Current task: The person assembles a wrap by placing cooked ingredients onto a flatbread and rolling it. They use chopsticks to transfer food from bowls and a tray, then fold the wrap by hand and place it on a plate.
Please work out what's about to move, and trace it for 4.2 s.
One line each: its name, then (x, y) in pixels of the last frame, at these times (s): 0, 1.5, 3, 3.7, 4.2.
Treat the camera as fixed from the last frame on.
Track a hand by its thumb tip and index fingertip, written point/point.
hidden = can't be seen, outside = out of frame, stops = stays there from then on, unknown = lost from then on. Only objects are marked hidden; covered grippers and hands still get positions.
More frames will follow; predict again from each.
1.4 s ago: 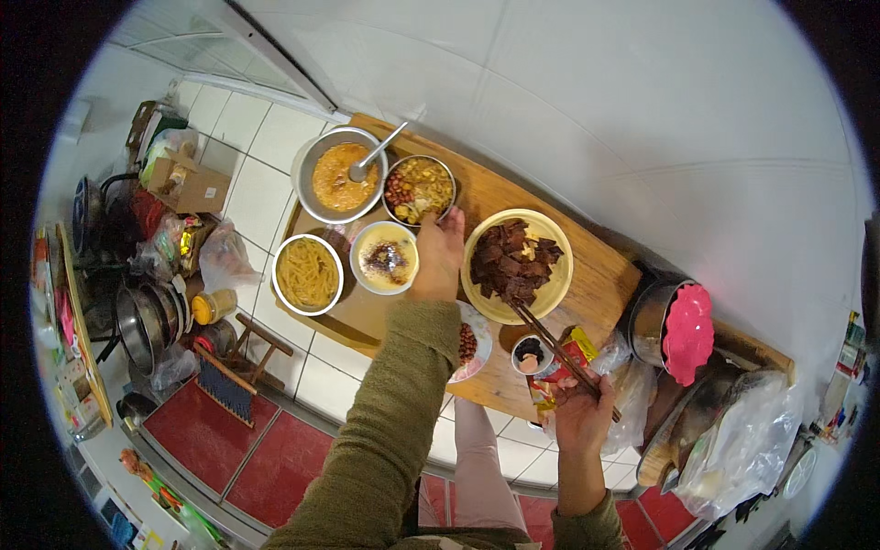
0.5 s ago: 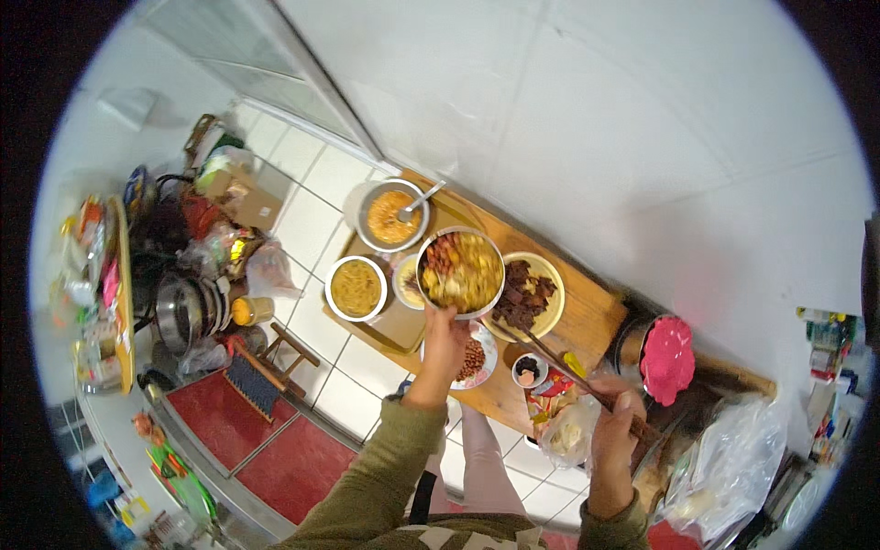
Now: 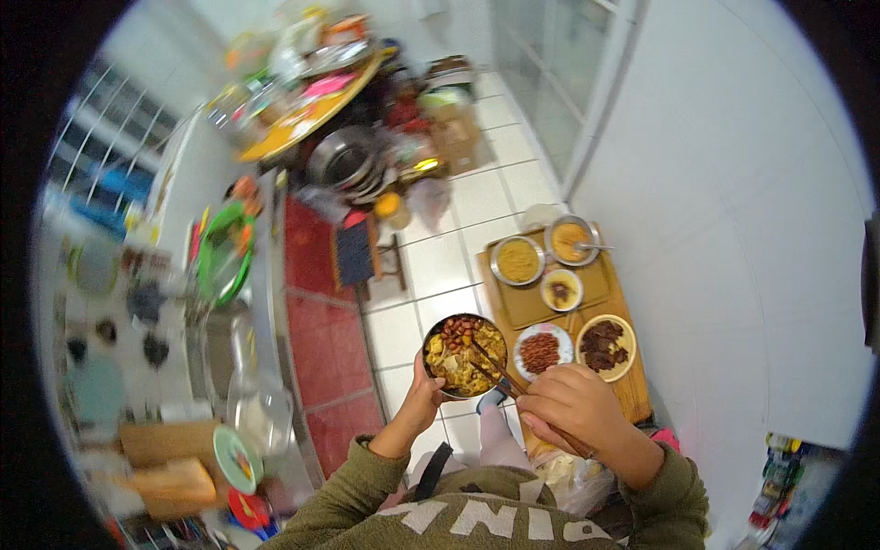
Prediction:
steel bowl of cabbage and peanuts: (465, 355) outside outside outside outside
pair of dark wooden chopsticks: (529, 399) outside outside outside outside
left hand: (442, 380)/(429, 343) outside outside outside outside
right hand: (526, 417)/(531, 408) outside outside outside outside

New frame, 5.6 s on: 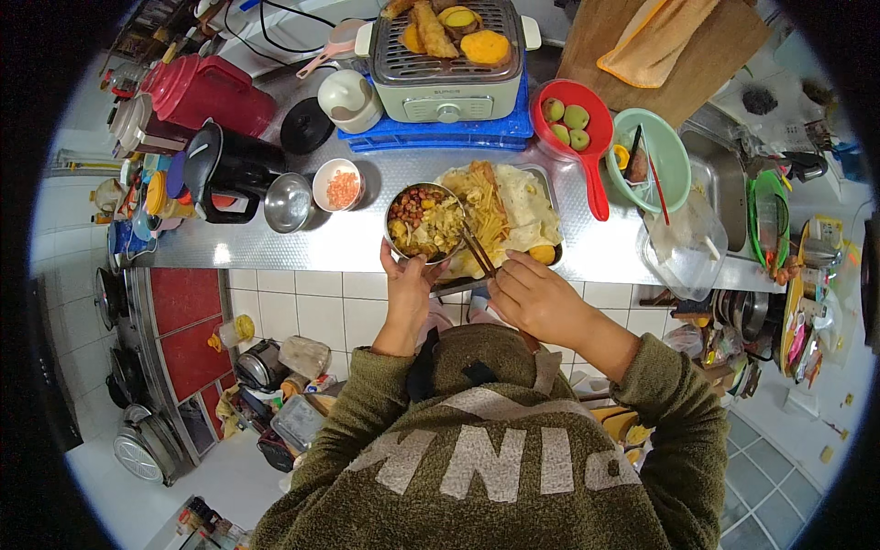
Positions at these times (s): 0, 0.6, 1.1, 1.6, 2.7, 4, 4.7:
steel bowl of cabbage and peanuts: (425, 223) (426, 223) (426, 224) (414, 226) (430, 228) (409, 234) (428, 228)
pair of dark wooden chopsticks: (495, 279) (494, 289) (505, 281) (542, 260) (498, 304) (537, 273) (482, 286)
right hand: (501, 305)/(497, 292) (493, 288)/(493, 276) (508, 286)/(508, 274) (571, 249)/(543, 254) (497, 313)/(500, 300) (553, 268)/(537, 269) (485, 306)/(478, 287)

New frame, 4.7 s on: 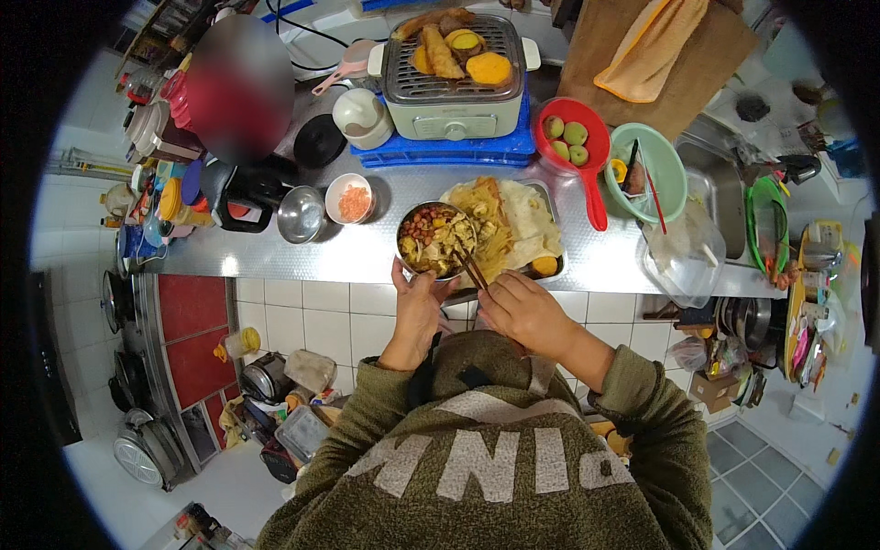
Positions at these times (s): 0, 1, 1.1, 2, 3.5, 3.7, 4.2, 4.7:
steel bowl of cabbage and peanuts: (436, 241) (430, 236) (430, 232) (433, 211) (424, 226) (415, 237) (410, 248) (419, 250)
pair of dark wooden chopsticks: (488, 294) (529, 238) (528, 235) (534, 261) (549, 264) (552, 278) (531, 238) (539, 260)
left hand: (432, 271)/(403, 252) (425, 263)/(396, 247) (425, 263)/(397, 247) (426, 240)/(395, 220) (419, 254)/(390, 238) (410, 266)/(382, 249) (405, 277)/(381, 258) (402, 278)/(418, 262)
right hand: (490, 314)/(484, 295) (535, 231)/(529, 229) (531, 237)/(526, 234) (530, 269)/(530, 256) (561, 261)/(549, 259) (567, 274)/(554, 271) (541, 233)/(530, 230) (549, 259)/(539, 254)

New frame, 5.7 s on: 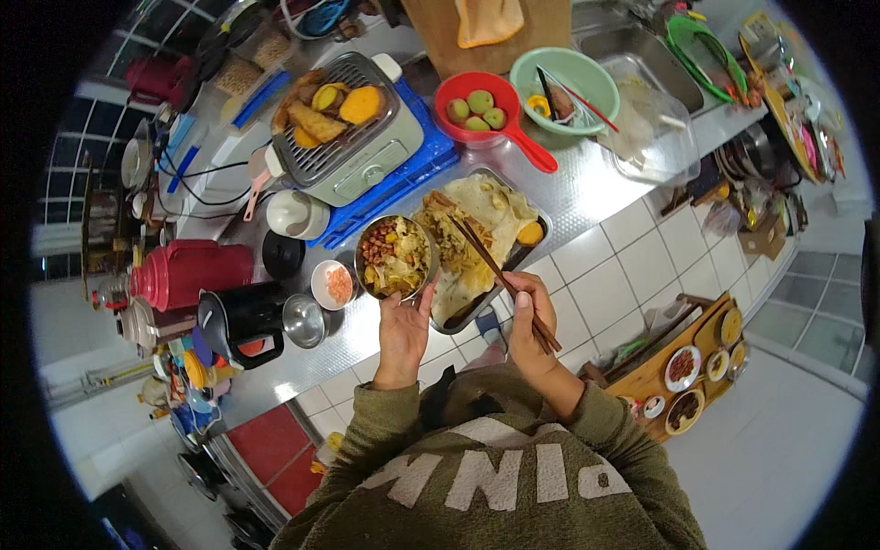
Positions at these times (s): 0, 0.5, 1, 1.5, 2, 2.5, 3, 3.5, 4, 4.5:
steel bowl of cabbage and peanuts: (395, 257) (408, 250) (394, 269) (393, 268) (392, 271) (392, 287) (385, 294) (387, 300) stops
pair of dark wooden chopsticks: (505, 282) (485, 300) (507, 285) (476, 324) (511, 284) (537, 250) (557, 270) (538, 283) stops
left hand: (398, 289)/(402, 265) (416, 284)/(408, 259) (398, 299)/(402, 273) (397, 305)/(403, 276) (392, 308)/(399, 276) (389, 320)/(399, 290) (383, 328)/(392, 299) stops
right hand: (518, 294)/(506, 280) (480, 325)/(488, 295) (511, 297)/(514, 283) (468, 349)/(477, 319) (506, 315)/(515, 284) (552, 246)/(534, 245) (573, 268)/(557, 270) (539, 295)/(541, 283) (537, 273)/(538, 267) (537, 276)/(536, 272)

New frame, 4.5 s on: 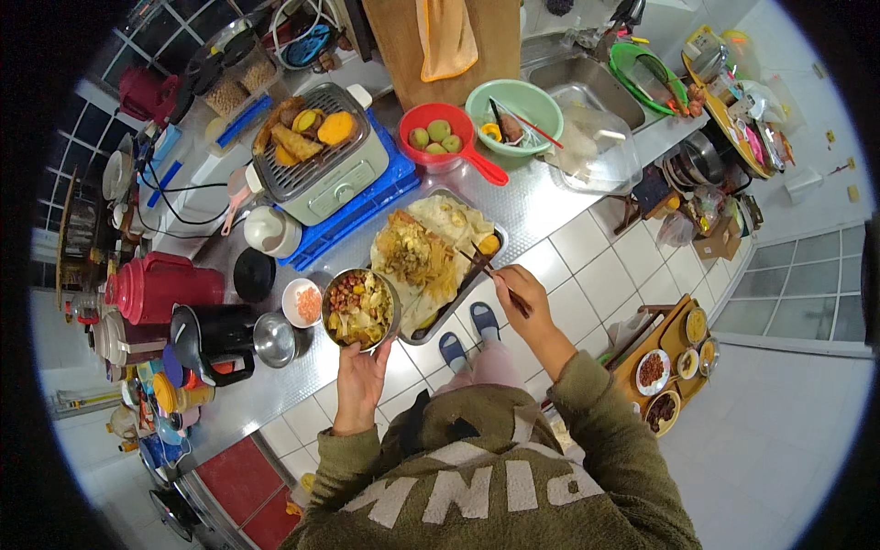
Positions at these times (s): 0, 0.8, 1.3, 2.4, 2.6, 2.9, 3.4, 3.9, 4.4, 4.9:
steel bowl of cabbage and peanuts: (360, 308) (365, 305) (361, 304) (366, 303) (399, 295) (543, 286) (712, 349) (709, 401) (687, 428) (695, 386)
pair of dark wooden chopsticks: (496, 278) (494, 278) (500, 273) (518, 273) (548, 284) (634, 353) (651, 454) (607, 481) (605, 458) (604, 450)
left hand: (356, 336)/(363, 313) (359, 336)/(367, 312) (358, 336)/(366, 311) (364, 337)/(361, 310) (386, 332)/(376, 299) (498, 314)/(493, 272) (684, 341)/(682, 331) (694, 385)/(696, 386) (676, 413)/(672, 414) (683, 377)/(681, 378)
right hand: (495, 277)/(494, 273) (494, 291)/(492, 283) (503, 290)/(500, 283) (535, 269)/(525, 269) (591, 287)/(566, 288) (663, 364)/(645, 358) (660, 470)/(651, 460) (602, 506)/(603, 493) (598, 484)/(599, 471) (599, 476)/(599, 461)

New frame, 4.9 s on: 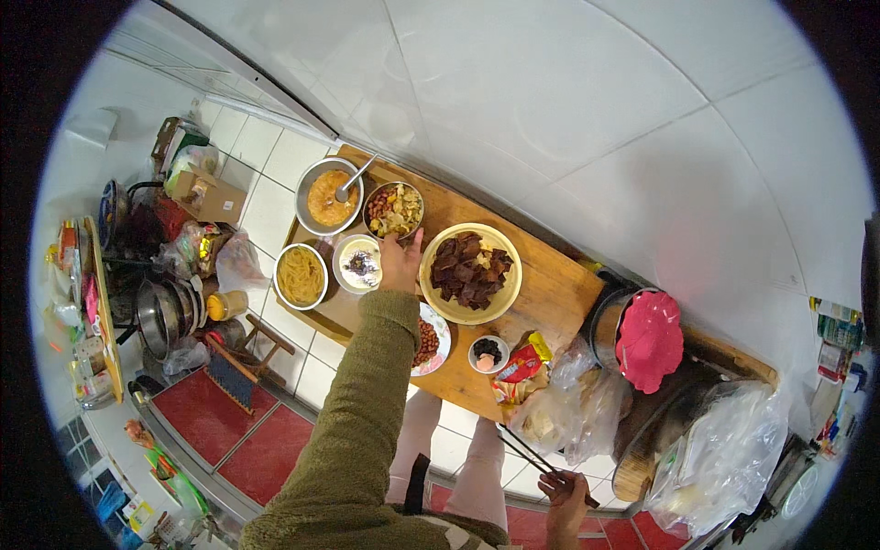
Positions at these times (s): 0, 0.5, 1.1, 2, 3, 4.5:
pair of dark wooden chopsticks: (547, 466) (547, 469) (468, 435) outside outside outside
left hand: (392, 230)/(396, 222) (395, 238)/(403, 232) outside outside outside outside
right hand: (584, 477)/(564, 474) (587, 480)/(565, 479) (508, 420)/(488, 423) outside outside outside

